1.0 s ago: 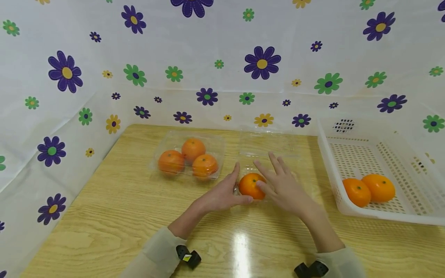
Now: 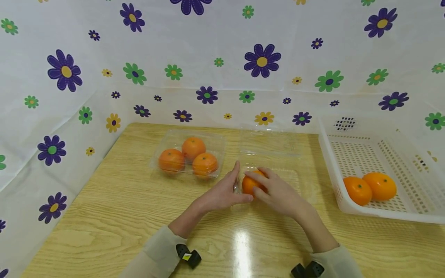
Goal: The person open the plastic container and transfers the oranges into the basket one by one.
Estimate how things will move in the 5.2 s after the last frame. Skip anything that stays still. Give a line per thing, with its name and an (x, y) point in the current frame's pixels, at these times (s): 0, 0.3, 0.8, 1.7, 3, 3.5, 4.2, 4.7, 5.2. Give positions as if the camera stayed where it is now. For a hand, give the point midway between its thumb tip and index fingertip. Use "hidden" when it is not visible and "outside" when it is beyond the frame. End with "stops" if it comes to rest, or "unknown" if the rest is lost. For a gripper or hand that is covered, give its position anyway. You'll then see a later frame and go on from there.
orange: (255, 183) (259, 182) (264, 179) (266, 176) (265, 176) (266, 175) (271, 169) (286, 158) (307, 145)
right hand: (241, 178) (246, 177) (250, 176) (244, 175) (244, 176) (243, 175) (249, 169) (262, 158) (280, 151)

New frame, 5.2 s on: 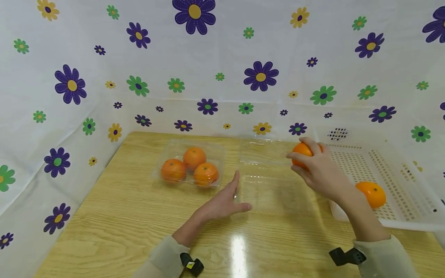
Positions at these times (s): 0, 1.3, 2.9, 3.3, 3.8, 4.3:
orange: (303, 156) (347, 145) (339, 169) (339, 170) (339, 173) (340, 174)
right hand: (278, 162) (319, 148) (312, 168) (314, 168) (315, 168) (317, 165)

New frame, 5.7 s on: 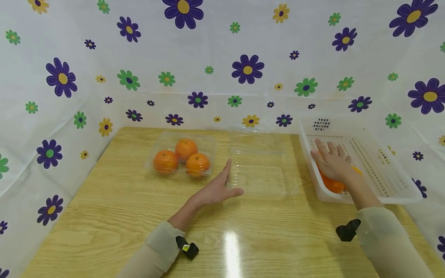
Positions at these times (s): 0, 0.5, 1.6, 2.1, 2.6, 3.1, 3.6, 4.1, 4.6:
clear plastic clamshell container: (258, 164) (258, 164) (258, 164) (258, 164) (258, 163) (259, 162) (264, 163) (270, 163) (270, 163)
left hand: (228, 171) (229, 172) (227, 175) (226, 174) (226, 175) (228, 175) (232, 175) (238, 176) (234, 173)
right hand: (301, 143) (297, 144) (280, 148) (272, 153) stops

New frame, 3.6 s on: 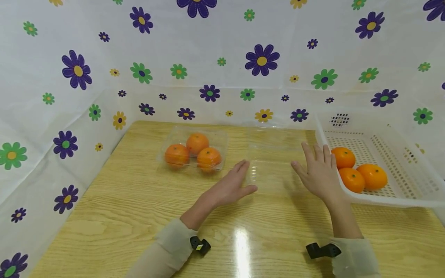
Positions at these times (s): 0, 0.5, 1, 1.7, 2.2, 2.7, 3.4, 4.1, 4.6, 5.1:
clear plastic clamshell container with three oranges: (194, 149) (194, 149) (194, 149) (194, 149) (194, 149) (195, 149) (201, 150) (207, 152) stops
left hand: (244, 171) (250, 172) (246, 169) (201, 147) (170, 144) (174, 149) (180, 152) (185, 155) (184, 155) (181, 154)

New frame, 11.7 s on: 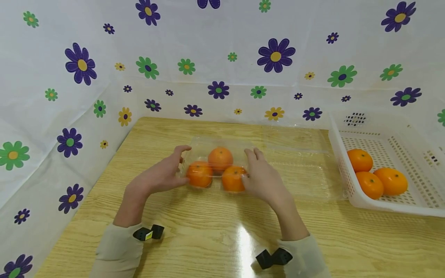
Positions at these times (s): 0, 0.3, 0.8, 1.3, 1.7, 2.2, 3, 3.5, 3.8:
left hand: (186, 162) (185, 161) (187, 163) (185, 156) (183, 153) (185, 159) (185, 162) (185, 167) (185, 169)
right hand: (236, 161) (237, 160) (237, 157) (237, 155) (238, 153) (243, 145) (251, 126) (250, 129) (244, 135)

